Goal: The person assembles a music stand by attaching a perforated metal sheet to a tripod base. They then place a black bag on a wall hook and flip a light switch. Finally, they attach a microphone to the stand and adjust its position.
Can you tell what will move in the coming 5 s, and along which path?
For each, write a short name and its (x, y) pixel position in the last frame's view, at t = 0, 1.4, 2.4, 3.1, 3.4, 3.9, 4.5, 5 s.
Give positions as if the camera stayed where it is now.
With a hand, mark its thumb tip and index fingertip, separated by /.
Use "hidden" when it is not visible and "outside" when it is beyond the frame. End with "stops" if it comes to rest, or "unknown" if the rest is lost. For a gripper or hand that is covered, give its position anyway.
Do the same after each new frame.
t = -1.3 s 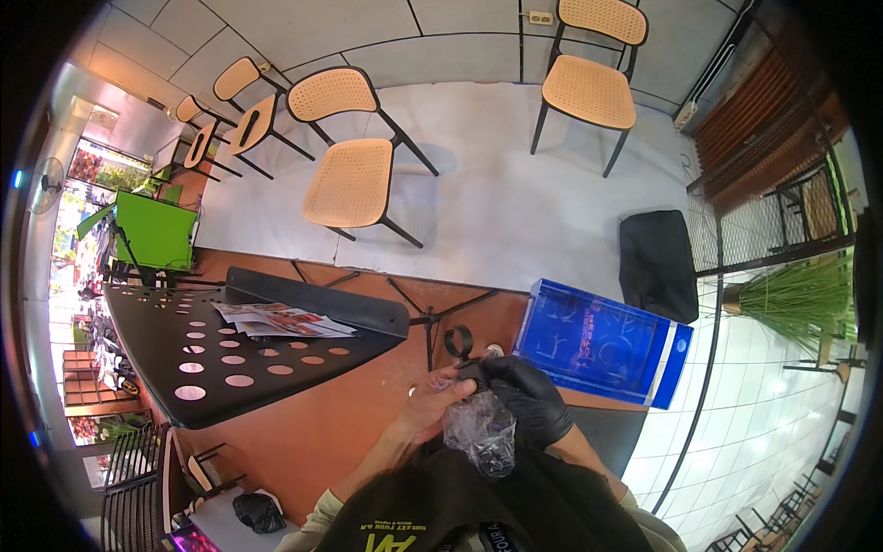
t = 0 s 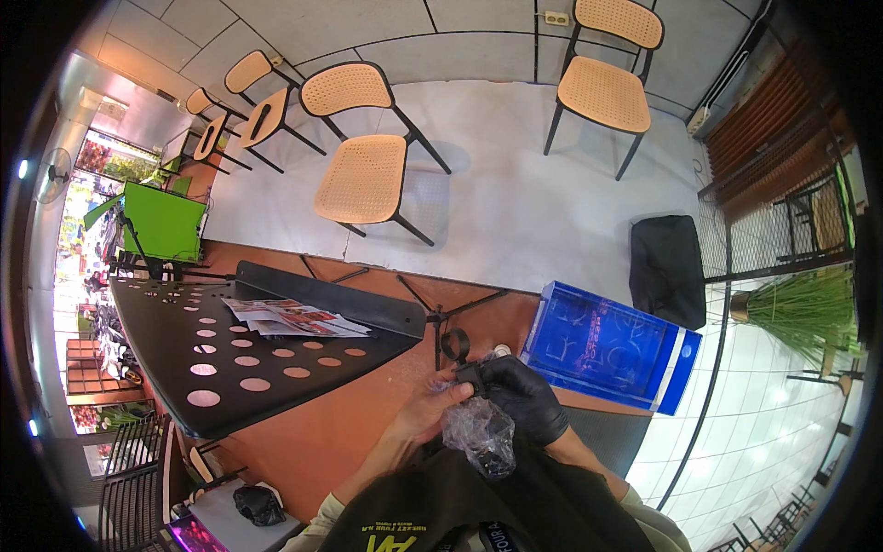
black microphone holder clip: (462, 359) (462, 359) (458, 356) (469, 346) (432, 281) (422, 293) (426, 293) (429, 286)
clear plastic bag of parts: (479, 436) (478, 436) (475, 430) (474, 417) (462, 411) (451, 406) (440, 403) (434, 418)
left hand: (468, 387)/(479, 367) (470, 389)/(481, 366) (467, 382)/(479, 361) (458, 366)/(469, 364) (437, 363)/(454, 371) (423, 360)/(437, 347) (415, 361)/(427, 357) (429, 376)/(439, 372)
right hand: (487, 395)/(482, 373) (486, 396)/(481, 377) (487, 384)/(482, 370) (478, 364)/(476, 360) (435, 306)/(436, 305) (419, 320)/(424, 313) (420, 318)/(430, 294) (475, 308)/(468, 306)

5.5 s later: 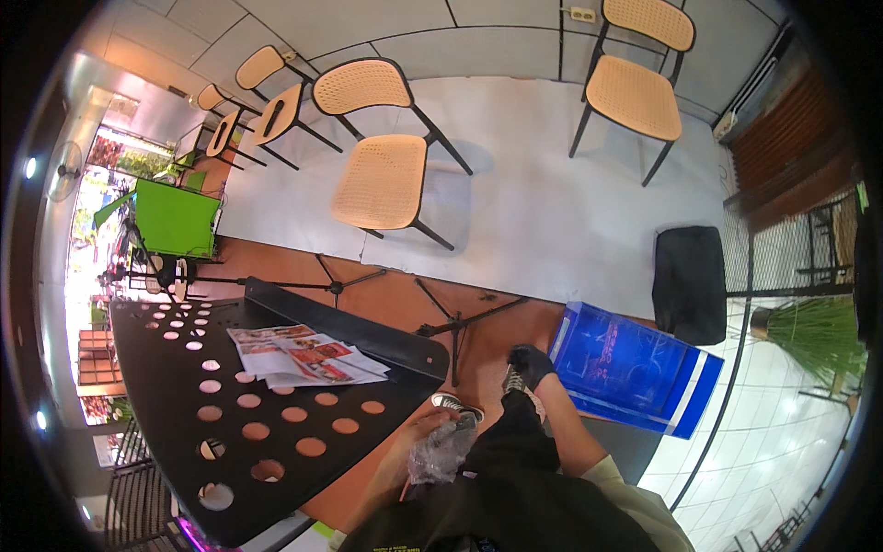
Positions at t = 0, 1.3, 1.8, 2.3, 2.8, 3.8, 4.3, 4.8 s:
black microphone holder clip: (449, 308) (449, 308) (552, 313) (493, 356) (469, 420) (454, 318) (434, 329) (433, 329)
clear plastic bag of parts: (441, 450) (445, 424) (480, 392) (448, 413) (420, 469) (421, 447) (438, 453) (441, 457)
left hand: (444, 415)/(457, 414) (452, 405)/(454, 406) (479, 377)/(481, 376) (463, 392)/(464, 396) (456, 440)/(460, 438) (445, 411)/(452, 400) (454, 397)/(471, 388) (458, 396)/(475, 386)
right hand: (517, 348)/(510, 346) (523, 360)/(524, 360) (553, 313)/(561, 314) (498, 367)/(492, 366) (460, 450)/(461, 435) (445, 345)/(439, 334) (433, 350)/(432, 341) (432, 349)/(431, 342)

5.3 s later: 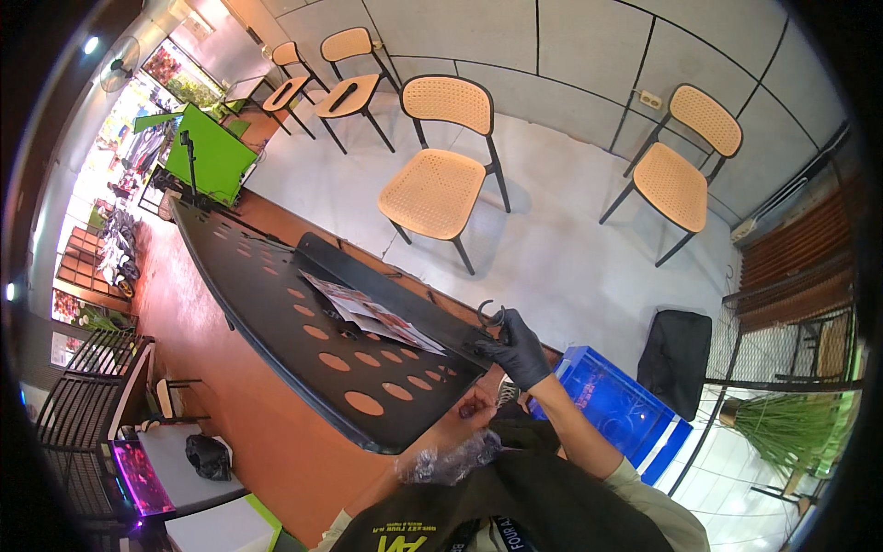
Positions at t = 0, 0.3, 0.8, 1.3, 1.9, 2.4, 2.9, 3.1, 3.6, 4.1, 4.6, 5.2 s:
black microphone holder clip: (486, 327) (493, 326) (499, 322) (512, 316) (512, 321) (509, 322) (478, 327) (451, 307) (433, 278) (445, 291) stops
clear plastic bag of parts: (450, 460) (461, 480) (486, 464) (485, 470) (479, 471) (476, 469) (465, 441) (470, 418) (468, 406) (462, 412) stops
left hand: (494, 412)/(494, 398) (499, 415)/(482, 372) (509, 394)/(482, 355) (506, 402)/(479, 355) (503, 402)/(478, 356) (499, 404)/(472, 352) (468, 392)/(469, 350) (461, 371)/(467, 342) (466, 355)/(470, 339) (461, 360)/(466, 343) stops
right hand: (480, 341)/(489, 323) (482, 339)/(479, 333) (480, 342)/(471, 340) (517, 351)/(500, 344) (532, 359)/(521, 345) (481, 349)/(469, 349) (471, 347)/(459, 342) (471, 348)/(465, 344) (478, 344)/(469, 339) (480, 338)/(470, 339) (472, 340)/(464, 337) (470, 343)/(462, 340)

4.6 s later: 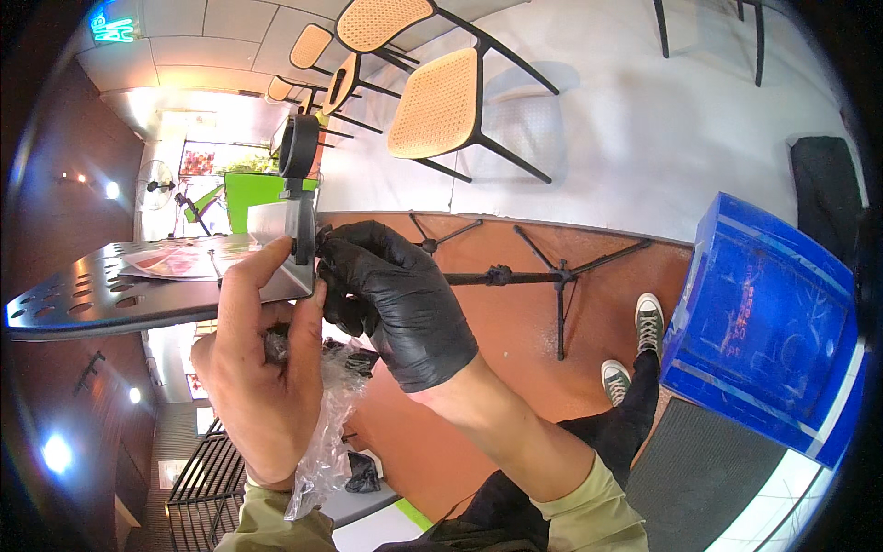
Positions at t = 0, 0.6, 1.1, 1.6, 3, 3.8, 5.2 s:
black microphone holder clip: (298, 189) (297, 190) (298, 189) (310, 201) (396, 224) (419, 228) (399, 212)
clear plastic bag of parts: (331, 425) (330, 427) (331, 425) (325, 436) (324, 502) (329, 496) (314, 496)
left hand: (308, 296)/(282, 253) (307, 297)/(282, 254) (308, 294)/(282, 248) (318, 306)/(294, 248) (365, 332)/(327, 251) (375, 340)/(344, 267) (344, 328)/(323, 249)
right hand: (337, 247)/(324, 247) (332, 254)/(321, 254) (324, 246)/(315, 243) (335, 238)/(331, 246) (428, 282)/(425, 263) (447, 289)/(435, 267) (437, 265)/(426, 251)

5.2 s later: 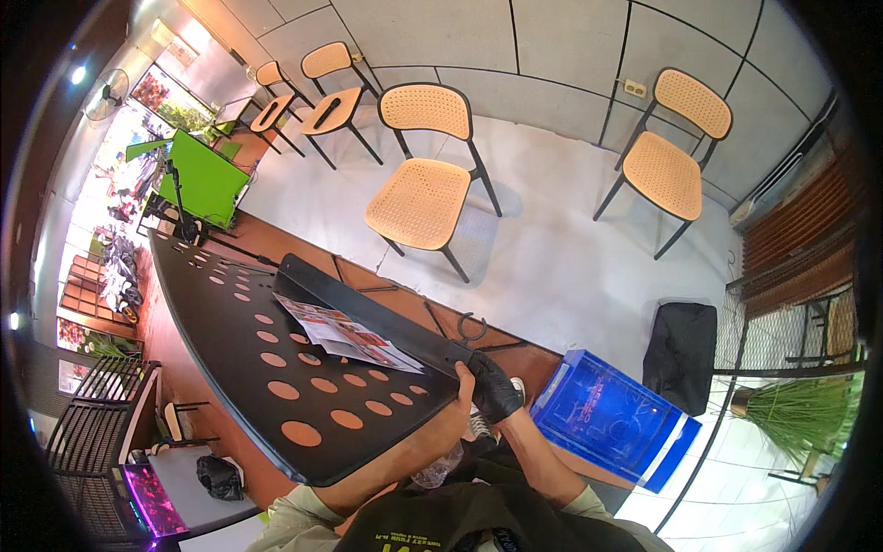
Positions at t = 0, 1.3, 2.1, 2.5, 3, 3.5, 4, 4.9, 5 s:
black microphone holder clip: (466, 342) (463, 343) (464, 344) (462, 343) (458, 343) (450, 333) (451, 332) (471, 333) (472, 335)
clear plastic bag of parts: (437, 468) (437, 470) (437, 469) (435, 470) (432, 471) (437, 454) (434, 441) (381, 392) (382, 381)
left hand: (454, 393)/(459, 363) (452, 407)/(456, 364) (455, 405)/(462, 364) (455, 398)/(458, 362) (456, 397)/(456, 363) (449, 385)/(456, 361) (434, 380)/(447, 356) (447, 379)/(455, 366) (450, 375)/(458, 361)

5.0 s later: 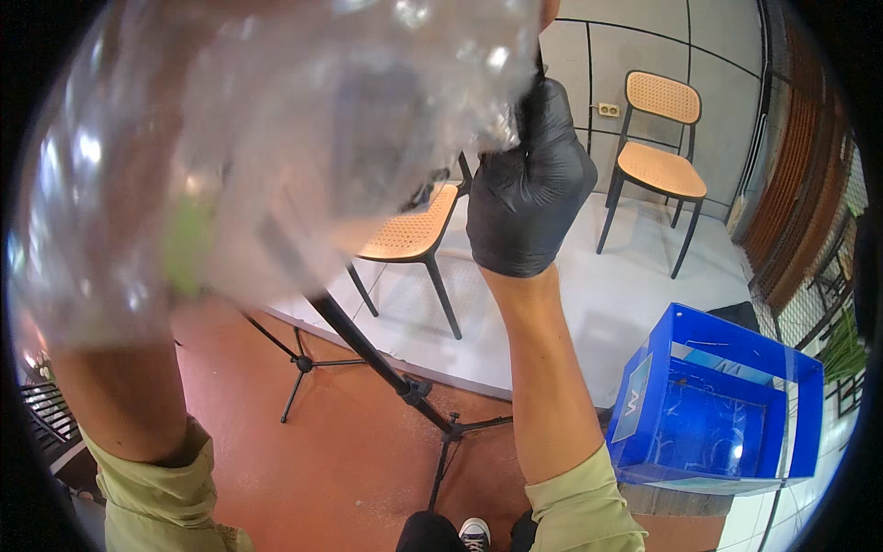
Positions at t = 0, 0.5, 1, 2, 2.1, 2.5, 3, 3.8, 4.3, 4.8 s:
black microphone holder clip: (512, 44) (526, 54) (505, 58) (501, 76) (501, 76) hidden hidden hidden hidden hidden
clear plastic bag of parts: (276, 159) (248, 148) (267, 209) outside outside outside (77, 414) (112, 320) (169, 221) (192, 224)
left hand: (482, 73)/(497, 53) (548, 26)/(522, 26) (492, 50)/(518, 21) (287, 535)/(304, 533) (289, 544)/(314, 543) (166, 502)/(241, 501) (76, 375)/(88, 360) (109, 311)/(121, 301) (169, 244)/(174, 241) (194, 208)/(213, 209)
right hand: (491, 91)/(500, 89) (517, 90)/(497, 68) (530, 86)/(478, 91) (515, 143)/(482, 123) (496, 174)/(470, 156) outside/(475, 516) unknown

